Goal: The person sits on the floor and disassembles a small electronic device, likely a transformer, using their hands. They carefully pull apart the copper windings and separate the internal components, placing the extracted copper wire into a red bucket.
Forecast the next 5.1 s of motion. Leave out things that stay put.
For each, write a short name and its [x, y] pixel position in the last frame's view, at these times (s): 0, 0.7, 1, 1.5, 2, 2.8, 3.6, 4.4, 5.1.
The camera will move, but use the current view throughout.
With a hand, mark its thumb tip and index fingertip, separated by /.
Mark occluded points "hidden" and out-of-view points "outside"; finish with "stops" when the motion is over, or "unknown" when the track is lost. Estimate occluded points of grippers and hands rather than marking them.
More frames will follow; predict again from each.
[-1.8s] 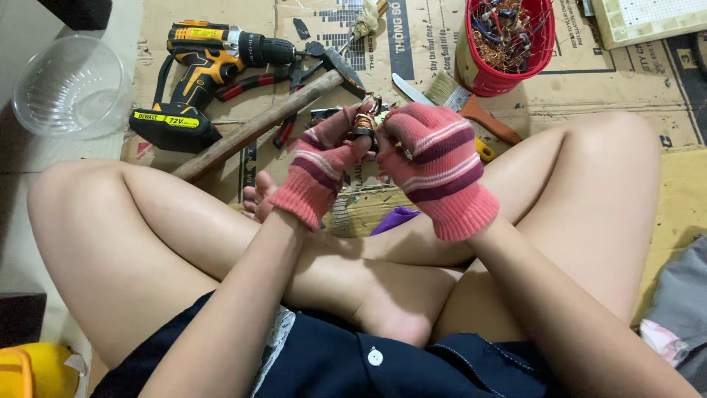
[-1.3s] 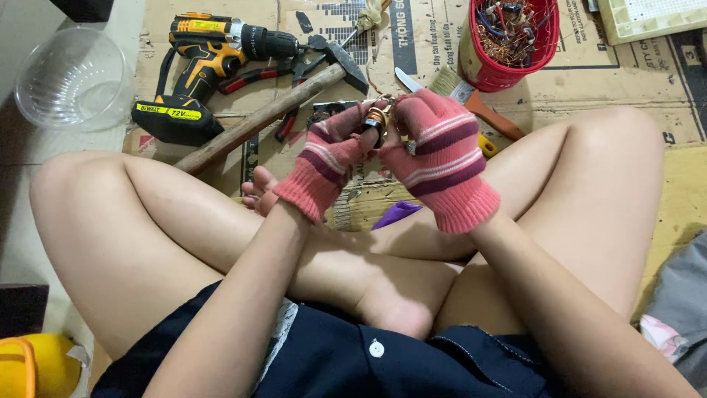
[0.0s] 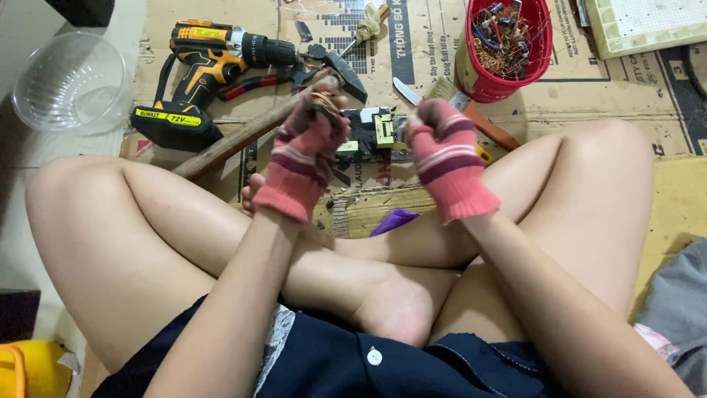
small transformer core with yellow tape: [323, 104] [346, 108] [347, 122] [350, 123] [378, 148] [380, 130] [376, 133] [359, 132] [373, 132]
copper wire winding: [325, 103] [351, 107] [354, 119] [355, 120] [384, 146] [387, 126] [384, 128] [369, 132] [383, 127]
left hand: [327, 113]/[324, 85] [315, 97]/[366, 100] [337, 101]/[371, 113] [339, 108]/[366, 112] [372, 140]/[372, 132] [379, 129]/[382, 137] [385, 131]/[381, 127] [362, 109]/[367, 127] [359, 122]/[366, 131]
right hand: [410, 120]/[405, 115] [437, 118]/[428, 118] [437, 121]/[437, 121] [438, 129]/[434, 138] [379, 131]/[383, 134] [430, 90]/[423, 96] [383, 106]/[385, 106] [378, 116]/[368, 110] [410, 114]/[399, 112]

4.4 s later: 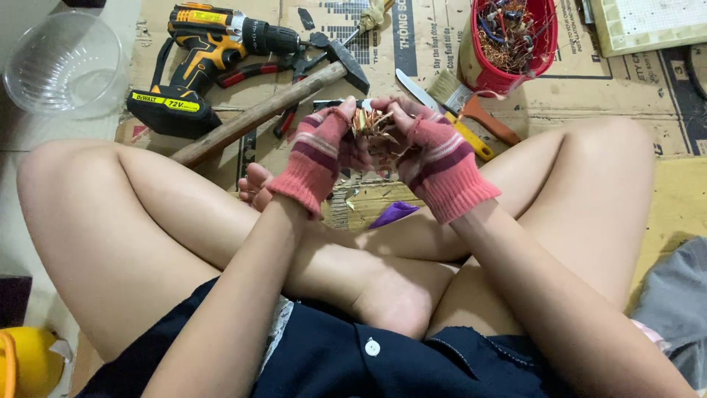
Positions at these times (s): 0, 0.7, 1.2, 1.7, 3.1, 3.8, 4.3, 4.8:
small transformer core with yellow tape: [362, 122] [376, 123] [380, 127] [382, 123] [374, 139] [380, 126] [361, 119] [372, 139]
copper wire winding: [372, 122] [387, 118] [401, 111] [400, 104] [385, 115] [401, 122] [387, 110] [381, 120]
left hand: [367, 98]/[370, 117] [362, 112]/[369, 122] [381, 115]/[375, 123] [388, 114]/[380, 119] [382, 124]/[387, 140] [375, 134]/[389, 117] [367, 128]/[370, 109] [364, 119]/[385, 128]
right hand: [383, 105]/[373, 100] [415, 105]/[403, 103] [371, 118]/[382, 127] [394, 103]/[401, 130] [376, 128]/[388, 129] [405, 90]/[407, 87] [413, 85]/[413, 103] [387, 125]/[403, 124]

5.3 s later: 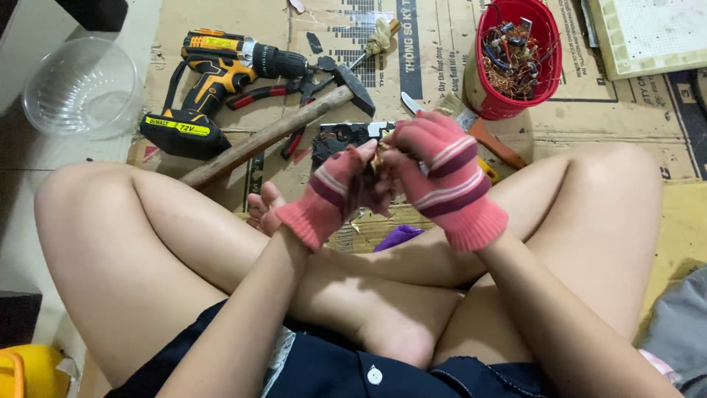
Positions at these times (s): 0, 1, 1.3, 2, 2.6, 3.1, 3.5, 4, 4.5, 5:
small transformer core with yellow tape: [374, 161] [403, 163] [397, 165] [339, 107] [394, 151] [387, 148] [384, 138] [371, 138] [344, 137] [297, 118]
copper wire winding: [381, 158] [424, 154] [442, 141] [460, 72] [444, 186] [434, 174] [446, 168] [454, 187] [468, 157] [481, 129]
left hand: [377, 147]/[387, 157] [415, 175]/[400, 147] [419, 168]/[400, 140] [330, 92]/[350, 116] [413, 158]/[406, 147] [400, 153]/[401, 138] [392, 145]/[388, 143] [373, 138]/[380, 135] [359, 140]/[350, 135] [298, 106]/[303, 121]
right hand: [383, 152]/[390, 150] [424, 139]/[419, 136] [428, 107]/[449, 128] [452, 75]/[456, 60] [413, 143]/[390, 145] [415, 147]/[413, 148] [425, 133]/[432, 133] [447, 125]/[445, 128] [476, 101]/[470, 107] [571, 78]/[566, 83]

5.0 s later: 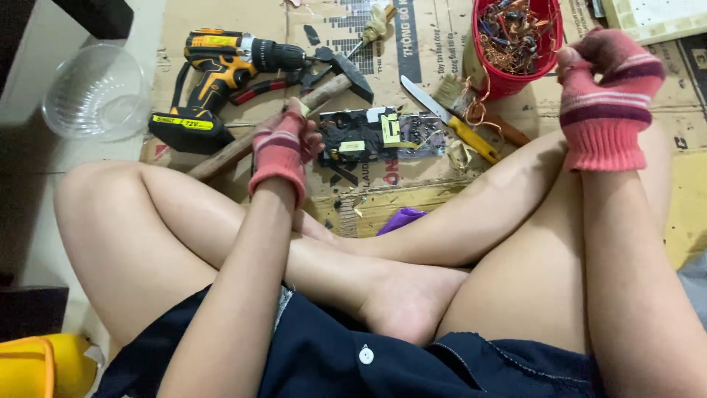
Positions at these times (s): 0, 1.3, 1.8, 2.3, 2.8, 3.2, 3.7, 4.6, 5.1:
small transformer core with yellow tape: [296, 108] [369, 67] [357, 103] [310, 104] [252, 105] stops
copper wire winding: [481, 108] [555, 89] [550, 89] [550, 88] [457, 103] [460, 107] [336, 146] [373, 192] [410, 154]
left hand: [297, 97]/[303, 112] [377, 68]/[360, 64] [347, 96]/[358, 114] [348, 76]/[342, 83] [481, 199]/[469, 115] [403, 171]/[412, 157] [330, 132]/[353, 117] [321, 234]/[344, 160] [435, 199]/[421, 173]
right hand: [570, 48]/[565, 53] [557, 77]/[548, 77] [561, 78]/[577, 84] [556, 74]/[544, 75] [490, 65]/[472, 53] [466, 103]/[470, 96] [370, 131]/[368, 133] [315, 221]/[332, 131] [373, 139]/[405, 130]

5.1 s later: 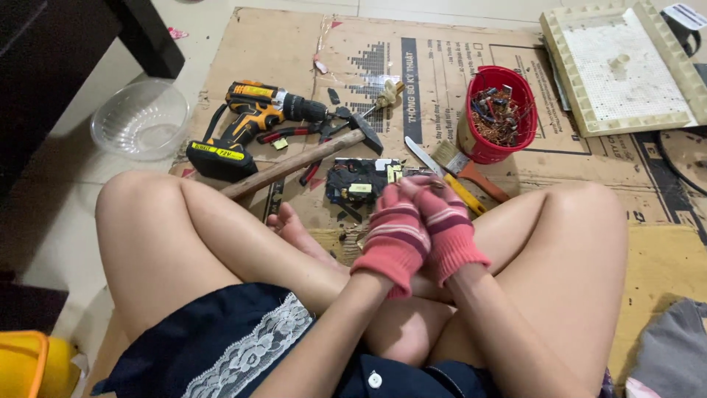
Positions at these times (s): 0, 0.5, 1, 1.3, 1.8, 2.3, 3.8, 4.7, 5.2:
copper wire winding: [411, 193] [387, 205] [376, 189] [376, 196] [338, 170] [294, 166] [493, 145] [498, 102] [498, 102]
left hand: [429, 237]/[417, 214] [359, 174]/[391, 166] [342, 154]/[391, 155] [335, 180]/[364, 167] [293, 157]/[333, 147] [249, 152]/[290, 135] [330, 159]/[350, 161] [323, 182]/[335, 189] [290, 170]/[276, 160]
right hand: [386, 174]/[409, 172] [402, 140]/[400, 148] [399, 122]/[368, 162] [381, 137]/[375, 145] [324, 164]/[328, 142] [337, 156]/[341, 143] [496, 135]/[494, 139] [591, 91]/[597, 106] [543, 149]/[524, 165]

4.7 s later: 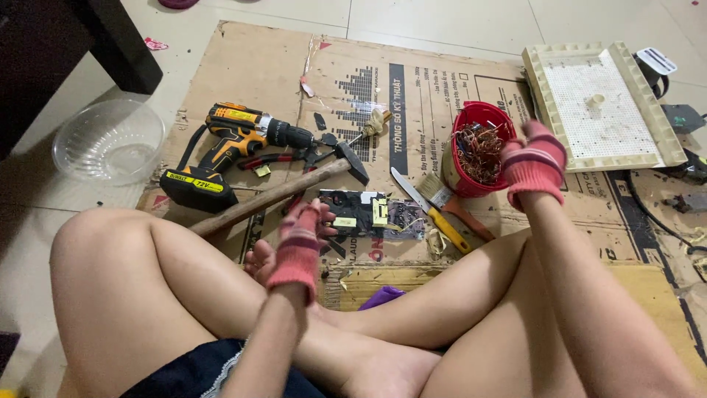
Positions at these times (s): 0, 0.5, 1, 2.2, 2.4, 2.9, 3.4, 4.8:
copper wire winding: [482, 144] [482, 144] [479, 142] [304, 87] stops
red plastic bucket: [481, 149] [481, 149] [476, 147] [303, 93] stops
hammer with wooden handle: [283, 191] [284, 190] [275, 188] [276, 186] [320, 174] [477, 208] [469, 223] [467, 231]
black circuit board with yellow components: [370, 214] [370, 214] [370, 214] [370, 214] [370, 214] [370, 214] [367, 217] [353, 211]
left hand: [305, 213]/[318, 220] [271, 203]/[257, 191] [274, 208]/[266, 190] [312, 207]/[315, 197] [349, 208]/[353, 201] [378, 240]/[355, 207] [345, 247]/[334, 197] [313, 238]/[296, 201]
right hand: [569, 147]/[574, 159] [523, 195]/[504, 206] [467, 176]/[461, 176] [431, 146]/[432, 145] [430, 195]/[425, 200] [455, 188]/[455, 195] [455, 200]/[453, 206] [410, 209]/[421, 205]

